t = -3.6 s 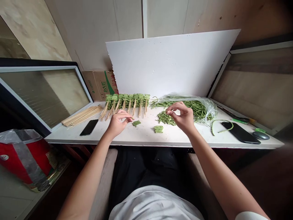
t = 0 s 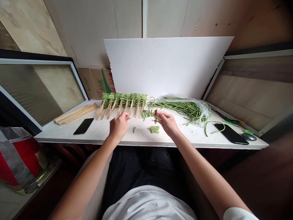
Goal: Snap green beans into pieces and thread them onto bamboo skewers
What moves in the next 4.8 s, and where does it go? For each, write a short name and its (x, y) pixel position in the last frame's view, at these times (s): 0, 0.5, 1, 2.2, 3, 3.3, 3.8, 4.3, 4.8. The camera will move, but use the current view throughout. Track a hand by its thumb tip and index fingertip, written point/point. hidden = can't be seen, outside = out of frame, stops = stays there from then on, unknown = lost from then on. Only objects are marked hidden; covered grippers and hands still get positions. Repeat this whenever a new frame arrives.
bamboo skewer loaded with bean pieces: (141, 114) (142, 115) (142, 114) (129, 108) (141, 115) stops
short green bean piece: (134, 130) (134, 130) (134, 130) (140, 119) (156, 112) (155, 112) (156, 114) stops
left hand: (125, 118)/(128, 118) (125, 119)/(129, 118) (124, 119)/(128, 118) (115, 114)/(118, 113) (126, 118)/(128, 118) stops
right hand: (157, 112)/(155, 113) (158, 112)/(157, 113) (157, 113)/(153, 113) (142, 120)/(143, 122) (158, 112)/(155, 113) (157, 112)/(154, 114) (157, 113)/(155, 114) (155, 115)/(155, 115) (154, 116)/(154, 115)

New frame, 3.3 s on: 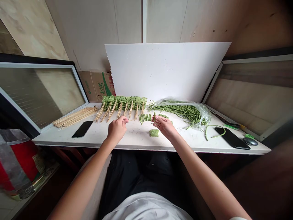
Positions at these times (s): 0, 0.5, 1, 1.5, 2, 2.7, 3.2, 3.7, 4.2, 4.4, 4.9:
bamboo skewer loaded with bean pieces: (140, 119) (140, 119) (140, 119) (141, 120) (143, 120) (146, 118) (149, 117) (126, 103) (104, 101) stops
left hand: (124, 121)/(127, 121) (124, 122)/(127, 122) (123, 122)/(127, 121) (125, 123)/(128, 122) (128, 123)/(130, 123) (128, 124)/(131, 125) (128, 124)/(131, 126) (117, 120)/(119, 120) (103, 111)/(101, 110) (105, 110)/(102, 107) (107, 110)/(104, 108)
right hand: (156, 116)/(153, 118) (156, 117)/(154, 118) (154, 119)/(154, 119) (153, 119)/(153, 118) (153, 119)/(154, 118) (156, 117)/(157, 116) (160, 113)/(162, 112) (164, 111)/(159, 114) (153, 119)/(148, 123) (154, 125)/(150, 133) (160, 129)/(156, 137)

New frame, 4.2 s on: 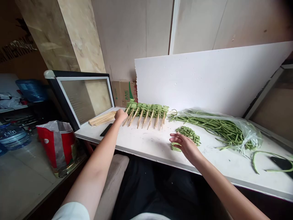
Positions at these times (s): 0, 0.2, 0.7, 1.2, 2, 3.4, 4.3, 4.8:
right hand: (177, 132)/(171, 135) (179, 138)/(173, 147) (185, 144)/(179, 153) (185, 145)/(178, 150) (186, 146)/(180, 151) stops

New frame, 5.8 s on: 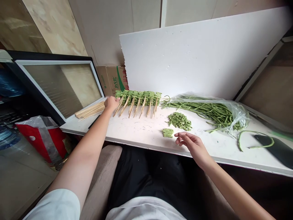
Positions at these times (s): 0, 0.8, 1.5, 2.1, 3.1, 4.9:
left hand: (119, 99)/(116, 103) (113, 107)/(111, 106) (109, 103)/(109, 103) (111, 103)/(111, 102) (115, 103)/(113, 102) (88, 120)/(90, 117)
right hand: (180, 132)/(175, 136) (181, 132)/(175, 136) (180, 132)/(174, 136) (179, 133)/(174, 137) (177, 131)/(177, 136) (181, 129)/(181, 129)

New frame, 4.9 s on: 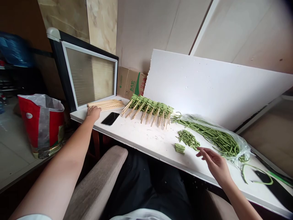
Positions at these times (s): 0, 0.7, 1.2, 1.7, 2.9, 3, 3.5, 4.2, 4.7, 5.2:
thin bamboo skewer: hidden hidden hidden (107, 94) (176, 125) (177, 126) (187, 131) (183, 131) stops
short green bean piece: hidden hidden hidden hidden (224, 132) (230, 130) (226, 132) (224, 134) stops
left hand: (100, 113)/(101, 112) (98, 113)/(96, 112) (98, 115)/(97, 115) (104, 110)/(103, 109) (164, 129)/(160, 133) (166, 131)/(161, 135) (167, 134)/(162, 137) (164, 134)/(160, 135) (165, 133)/(161, 134) (164, 134)/(162, 134)
right hand: (200, 149)/(196, 149) (201, 147)/(197, 147) (199, 149)/(195, 148) (181, 148)/(178, 148) (226, 135)/(217, 132) (232, 134)/(222, 131) (231, 133)/(222, 130) (229, 135)/(219, 132) (228, 135)/(218, 131) (229, 136)/(221, 133)

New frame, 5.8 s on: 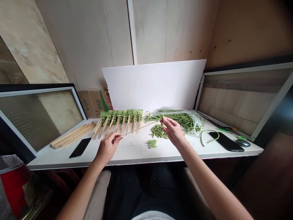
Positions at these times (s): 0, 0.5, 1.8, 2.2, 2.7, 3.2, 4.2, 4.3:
thin bamboo skewer: (141, 128) (140, 128) (143, 131) (143, 131) (144, 132) (141, 134) (138, 130) (138, 129)
short green bean piece: (163, 119) (161, 119) (151, 126) (152, 126) (146, 131) (146, 131) (141, 129) (141, 129)
left hand: (122, 137)/(122, 137) (117, 137)/(120, 139) (121, 143)/(126, 145) (123, 140)/(126, 142) (126, 142)/(130, 144) (124, 139)/(126, 142) (122, 137)/(123, 140) (121, 137)/(123, 140)
right hand: (164, 119)/(162, 118) (162, 120)/(162, 120) (151, 128)/(152, 129) (152, 127)/(153, 130) (146, 131)/(148, 134) (146, 132)/(147, 133) (151, 140)/(151, 141) (150, 136)/(151, 135)

